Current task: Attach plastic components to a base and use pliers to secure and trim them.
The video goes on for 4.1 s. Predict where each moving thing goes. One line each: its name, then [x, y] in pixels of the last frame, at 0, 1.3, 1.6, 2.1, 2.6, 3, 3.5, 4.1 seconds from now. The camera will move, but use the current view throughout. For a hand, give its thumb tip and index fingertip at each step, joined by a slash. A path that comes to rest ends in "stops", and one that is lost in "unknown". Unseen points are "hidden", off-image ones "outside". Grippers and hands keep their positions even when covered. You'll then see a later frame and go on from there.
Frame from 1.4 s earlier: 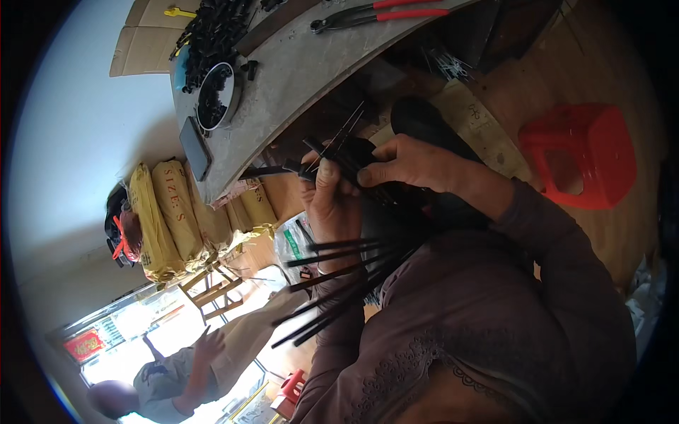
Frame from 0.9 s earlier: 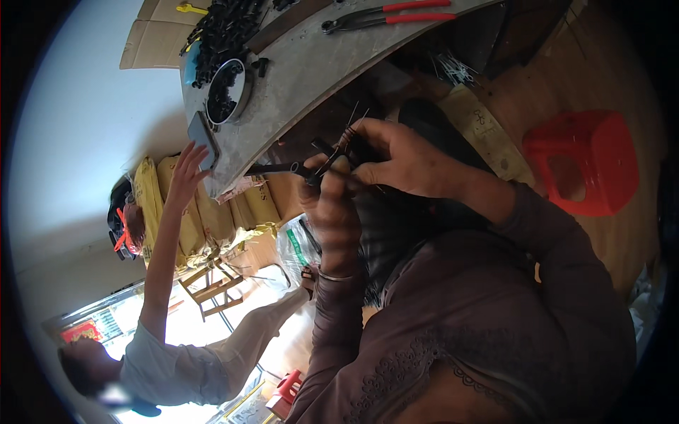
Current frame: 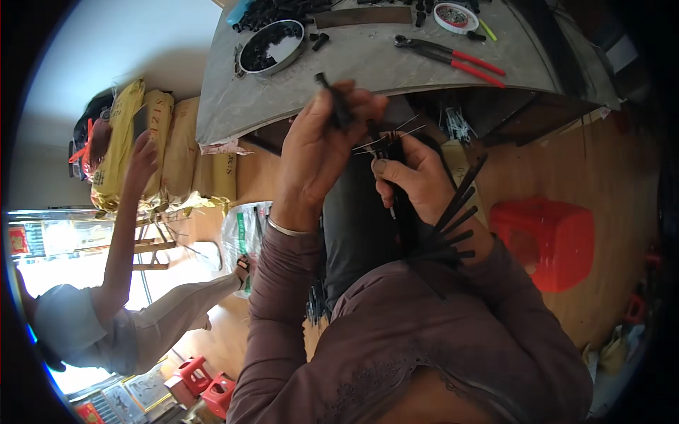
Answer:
bundle of black umbrella ribs: [406, 223] [395, 216] stops
black plastic umbrella runner: [336, 103] [349, 115] [354, 111] [349, 112] [350, 110] [353, 109] [352, 111] [353, 116]
left hand: [317, 90]/[349, 81] [348, 99]/[357, 83] [366, 106]/[354, 69] [352, 111]/[345, 67] [350, 111]/[357, 85] [346, 110]/[361, 87] [347, 114]/[359, 90] [349, 119]/[360, 98]

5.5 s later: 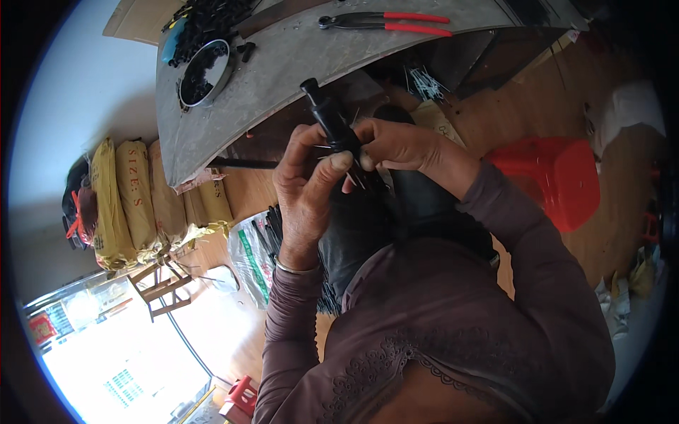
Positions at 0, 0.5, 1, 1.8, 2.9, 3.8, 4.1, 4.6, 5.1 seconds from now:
bundle of black umbrella ribs: [382, 196] [379, 191] [352, 174] [340, 182] [345, 183] [351, 186] [354, 191] [349, 190] [347, 190]
black plastic umbrella runner: [327, 114] [322, 105] [315, 86] [303, 101] [305, 103] [317, 103] [318, 104] [311, 104] [308, 103]
left hand: [343, 156]/[334, 131] [331, 139]/[322, 109] [335, 111]/[308, 92] [323, 134]/[311, 117] [317, 134]/[310, 116] [329, 138]/[319, 119] [331, 142]/[319, 122] [323, 139]/[314, 119] [318, 140]/[311, 120]
right hand: [351, 167]/[339, 168] [345, 150]/[329, 142] [333, 126]/[325, 111] [337, 150]/[332, 136] [339, 149]/[340, 154] [343, 148]/[350, 158] [342, 148]/[354, 158] [342, 160]/[349, 162] [341, 160]/[353, 157]

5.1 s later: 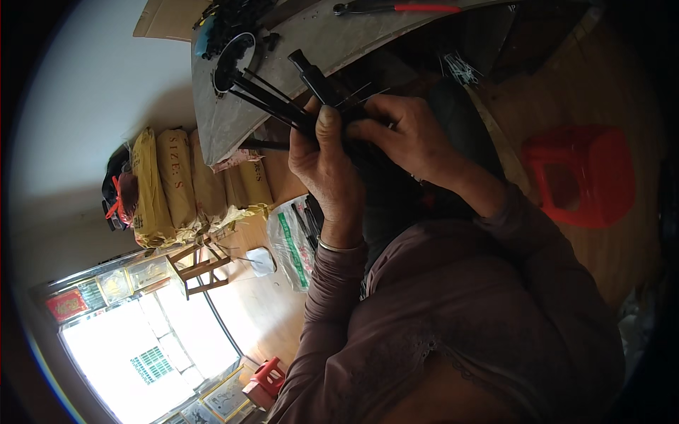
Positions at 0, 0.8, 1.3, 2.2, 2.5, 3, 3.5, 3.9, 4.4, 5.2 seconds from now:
black plastic umbrella runner: [316, 81] [316, 87] [314, 87] [310, 90] [317, 86] [313, 84] [308, 81] [308, 88] [298, 84] [303, 79]
left hand: [326, 113]/[321, 96] [331, 119]/[323, 100] [340, 107]/[329, 97] [324, 114]/[325, 98] [324, 111]/[327, 95] [314, 107]/[332, 91] [309, 101]/[337, 89] [301, 110]/[345, 92] [303, 99]/[332, 93] [307, 93]/[336, 98]
right hand: [352, 131]/[365, 130] [351, 128]/[364, 132] [350, 134]/[366, 133] [340, 130]/[356, 128] [345, 135]/[359, 125] [341, 132]/[354, 118] [332, 131]/[324, 96] [337, 141]/[328, 106] [337, 103]/[343, 86] [353, 82]/[357, 83]

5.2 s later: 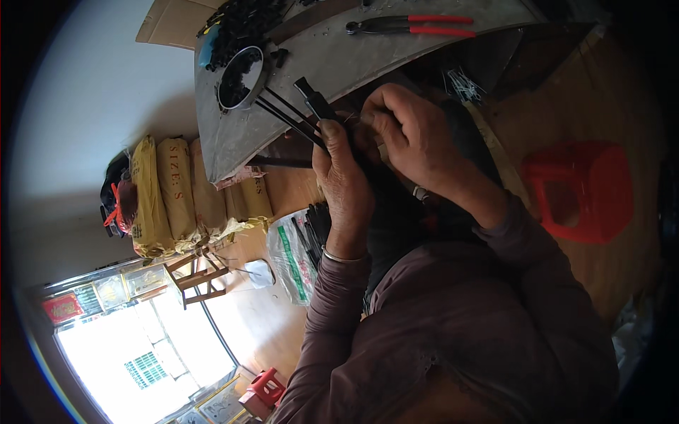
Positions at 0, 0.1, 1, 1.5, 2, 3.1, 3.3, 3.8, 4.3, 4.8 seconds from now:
bundle of black umbrella ribs: [371, 178] [373, 177] [376, 179] [365, 184] [353, 182] [356, 181] [356, 186] [353, 189] [357, 194] [360, 197]
black plastic umbrella runner: [318, 104] [321, 103] [322, 106] [308, 122] [309, 119] [314, 122] [313, 128] [313, 135] stops
red-handled pliers: [410, 25] [410, 25] [410, 25] [407, 25] [427, 58] [434, 142] [433, 199] [436, 196] [438, 190] [446, 191]
left hand: [324, 120]/[351, 125] [325, 118]/[358, 122] [330, 130]/[354, 122] [311, 142]/[337, 131] [316, 142]/[346, 129] [314, 144]/[353, 137] [312, 150]/[351, 142] [301, 166]/[358, 152] [308, 165]/[356, 152] [307, 164]/[362, 153]
right hand: [371, 110]/[374, 111] [367, 109]/[371, 112] [365, 120]/[376, 116] [413, 30]/[422, 21] [437, 94]/[442, 80] [456, 174]/[451, 154] [457, 226]/[458, 231] [461, 238]/[453, 232] [467, 220]/[462, 222] [438, 214]/[438, 213]

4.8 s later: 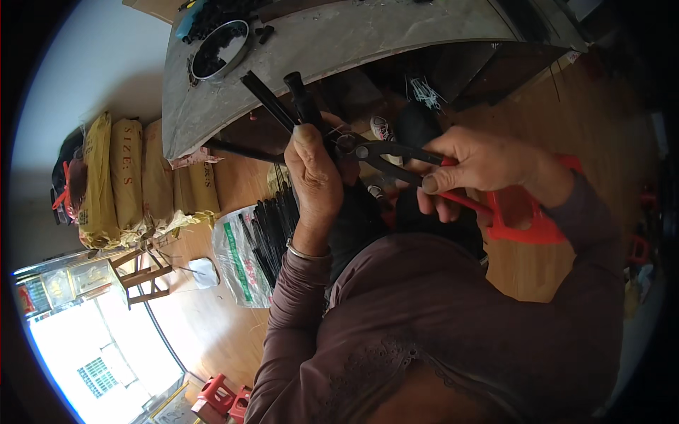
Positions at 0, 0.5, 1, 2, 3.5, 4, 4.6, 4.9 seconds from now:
black plastic umbrella runner: [304, 102] [311, 100] [322, 95] [307, 94] [318, 97] [317, 98] [320, 105] [314, 106]
red-handled pliers: [424, 170] [409, 184] [429, 156] [425, 107] [428, 169] [429, 174] [437, 165] [421, 169]
left hand: [292, 126]/[342, 128] [296, 121]/[345, 127] [299, 113]/[358, 127] [320, 111]/[341, 120] [305, 106]/[352, 119] [308, 108]/[348, 116] [324, 120]/[354, 127] [311, 125]/[347, 124]
right hand: [419, 189]/[413, 193] [396, 189]/[422, 221] [427, 176]/[454, 190] [448, 112]/[444, 92] [431, 188]/[429, 191] [449, 218]/[437, 210] [463, 202]/[451, 189] [447, 175]/[440, 186]

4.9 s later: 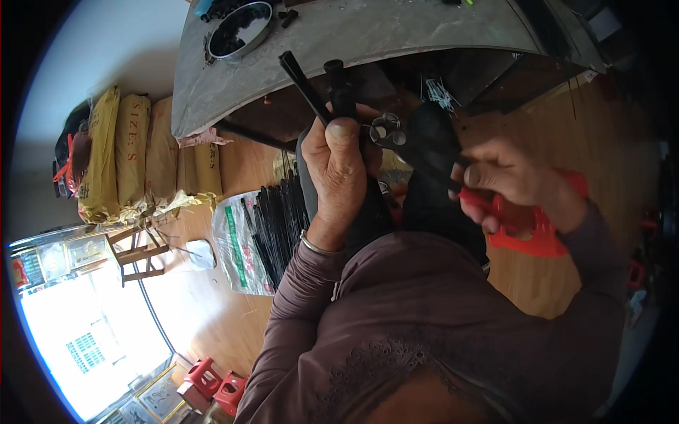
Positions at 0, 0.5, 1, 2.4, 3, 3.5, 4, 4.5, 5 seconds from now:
bundle of black umbrella ribs: [361, 170] [357, 170] [356, 163] [356, 124] [362, 130] [367, 143] [363, 147] [349, 154] [339, 153]
black plastic umbrella runner: [341, 93] [339, 88] [345, 84] [339, 63] [346, 66] [342, 67] [332, 71] [320, 78] [308, 81]
red-handled pliers: [446, 172] [449, 148] [437, 175] outside outside [404, 62] [420, 80] [388, 94] [374, 93]
left hand: [337, 112]/[371, 116] [342, 111]/[371, 116] [330, 100]/[379, 115] [334, 70]/[367, 87] [345, 75]/[376, 91] [343, 79]/[376, 85] [329, 86]/[366, 84] [311, 96]/[350, 84] [297, 100]/[342, 87]
right hand: [469, 180]/[457, 190] [454, 167]/[450, 148] [439, 178]/[418, 189] outside outside [372, 68]/[369, 69] [384, 84]/[380, 84] [357, 100]/[352, 106] [345, 104]/[343, 108]

